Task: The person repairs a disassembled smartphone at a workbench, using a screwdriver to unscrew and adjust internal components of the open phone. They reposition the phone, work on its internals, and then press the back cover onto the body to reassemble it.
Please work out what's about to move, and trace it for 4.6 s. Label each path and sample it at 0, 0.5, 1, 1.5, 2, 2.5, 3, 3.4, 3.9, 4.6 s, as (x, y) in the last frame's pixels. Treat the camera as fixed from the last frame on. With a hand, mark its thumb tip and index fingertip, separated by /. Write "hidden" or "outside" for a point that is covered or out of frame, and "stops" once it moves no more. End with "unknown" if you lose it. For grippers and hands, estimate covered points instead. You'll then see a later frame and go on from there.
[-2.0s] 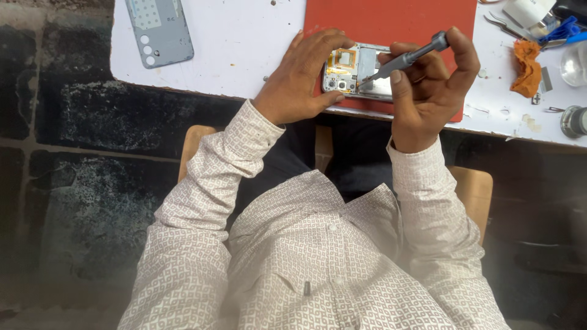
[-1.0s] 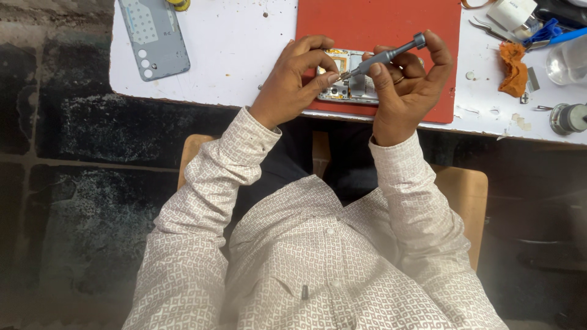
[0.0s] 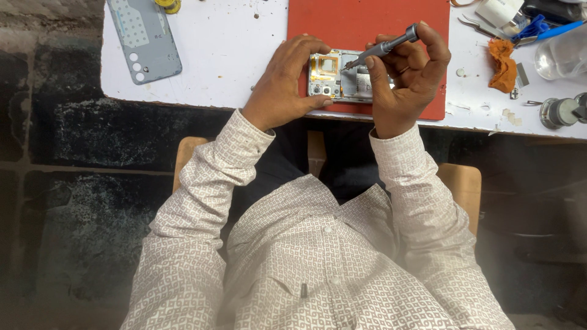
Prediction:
gray precision screwdriver: (380, 50) (378, 49) (367, 32) (369, 30) (366, 23) (369, 27) (365, 19) (377, 23) (358, 33) (359, 30)
open smartphone with exposed internals: (359, 77) (362, 76) (358, 70) (357, 70) (358, 61) (360, 61) (359, 63) (361, 65) (365, 66) (368, 69)
left hand: (330, 106)/(326, 51) (332, 104)/(329, 50) (332, 99)/(329, 42) (330, 99)/(326, 43) (325, 68)/(321, 56) (310, 68)/(315, 62) (308, 69)/(315, 61) (302, 69)/(315, 55) (300, 70)/(318, 40) (300, 74)/(319, 44)
right hand: (368, 57)/(418, 34) (360, 56)/(407, 28) (341, 41)/outside (351, 37)/(394, 4) (354, 36)/outside (360, 41)/(394, 3) (348, 36)/outside (363, 35)/outside (348, 46)/(375, 3) (345, 53)/(376, 9)

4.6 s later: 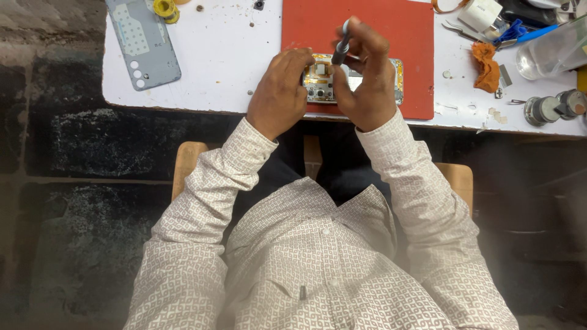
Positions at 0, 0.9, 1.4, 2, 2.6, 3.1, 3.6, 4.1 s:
right hand: (332, 66)/(355, 32) (342, 68)/(360, 26) (347, 66)/(363, 29) (342, 57)/(366, 20) (338, 59)/(367, 22) (335, 59)/(366, 30) (344, 57)/(368, 23) (349, 60)/(370, 29)

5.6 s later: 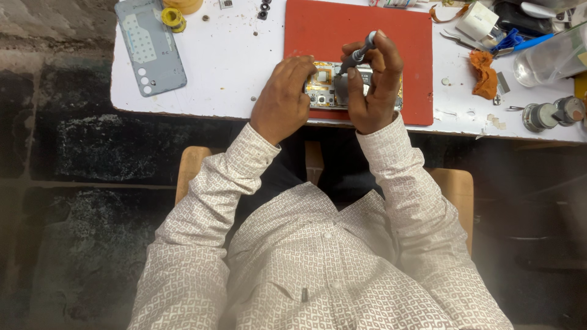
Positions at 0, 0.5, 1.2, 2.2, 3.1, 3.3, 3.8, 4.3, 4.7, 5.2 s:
gray precision screwdriver: (357, 56) (357, 57) (355, 62) (350, 64) (362, 66) (363, 62) (364, 56) (359, 57) (367, 50) (361, 52)
open smartphone with exposed internals: (353, 86) (349, 88) (346, 91) (344, 95) (345, 97) (345, 95) stops
left hand: (296, 92)/(311, 69) (295, 94)/(309, 71) (292, 97)/(307, 73) (289, 98)/(301, 76) (297, 96)/(306, 80) (312, 94)/(308, 82) (328, 88)/(321, 83) (325, 85)/(324, 77) (324, 102)/(310, 54) (318, 120)/(310, 55)
right hand: (351, 67)/(378, 35) (349, 67)/(381, 35) (347, 72)/(381, 38) (342, 74)/(372, 42) (352, 74)/(398, 42) (353, 71)/(400, 39) (354, 66)/(402, 32) (348, 66)/(390, 35) (357, 57)/(402, 34) (351, 59)/(391, 33)

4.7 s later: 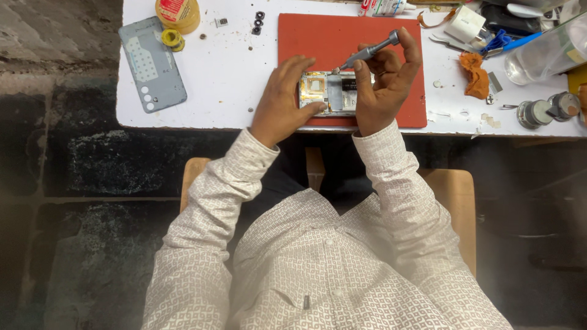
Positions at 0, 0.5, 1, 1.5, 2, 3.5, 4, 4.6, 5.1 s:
gray precision screwdriver: (366, 53) (359, 56) (337, 54) (328, 53) stops
left hand: (325, 107)/(310, 61) (320, 125)/(310, 61) (316, 126)/(306, 64) stops
right hand: (356, 61)/(400, 36) (351, 63)/(388, 36) (327, 65)/(352, 33) (323, 62)/(339, 28) (323, 67)/(338, 30) (330, 68)/(338, 26) (334, 73)/(339, 34) (329, 68)/(335, 31) (324, 69)/(339, 29)

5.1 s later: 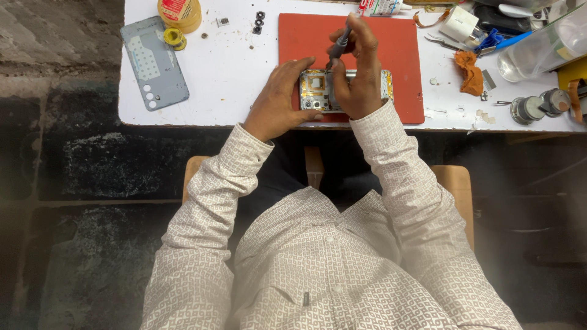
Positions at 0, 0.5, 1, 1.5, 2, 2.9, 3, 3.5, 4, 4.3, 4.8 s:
gray precision screwdriver: (340, 43) (342, 46) (355, 43) (348, 47) (346, 48) (343, 50) (348, 47) (394, 86) (401, 100) (389, 101) (340, 99)
left hand: (322, 120)/(311, 59) (321, 119)/(311, 59) (321, 111)/(308, 61) (314, 85)/(308, 84) (311, 83)/(308, 84) (311, 94)/(310, 65) (313, 111)/(308, 59) (313, 118)/(311, 64) (312, 108)/(308, 53) (315, 113)/(308, 56) (319, 121)/(311, 56)
right hand: (333, 61)/(351, 18) (340, 61)/(354, 24) (347, 52)/(380, 17) (336, 59)/(375, 16) (334, 60)/(370, 17) (333, 61)/(369, 20) (339, 58)/(375, 21) (385, 90)/(436, 67) (391, 104)/(441, 85) (379, 106)/(428, 85) (332, 108)/(368, 84)

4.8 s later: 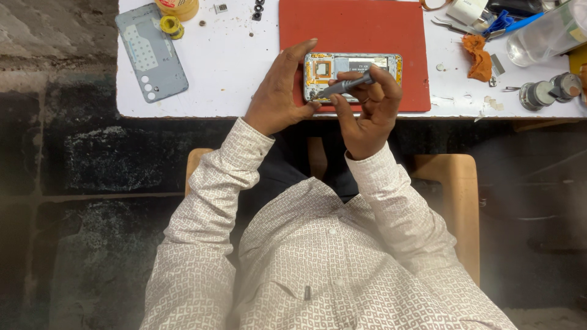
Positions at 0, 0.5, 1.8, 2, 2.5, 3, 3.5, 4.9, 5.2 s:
gray precision screwdriver: (343, 86) (340, 85) (310, 75) (317, 70) (320, 70) (313, 75) (314, 73) (309, 80) (312, 75)
left hand: (321, 110)/(312, 42) (321, 105)/(313, 41) (319, 104)/(313, 47) (320, 106)/(314, 49) (297, 91)/(303, 56) (296, 91)/(301, 58) (292, 93)/(299, 58) stops
right hand: (335, 96)/(373, 69) (331, 93)/(363, 68) (310, 92)/(314, 53) (305, 85)/(318, 40) (312, 86)/(327, 40) (322, 93)/(320, 54) (308, 90)/(320, 48) (316, 94)/(312, 57) (307, 88)/(317, 45)

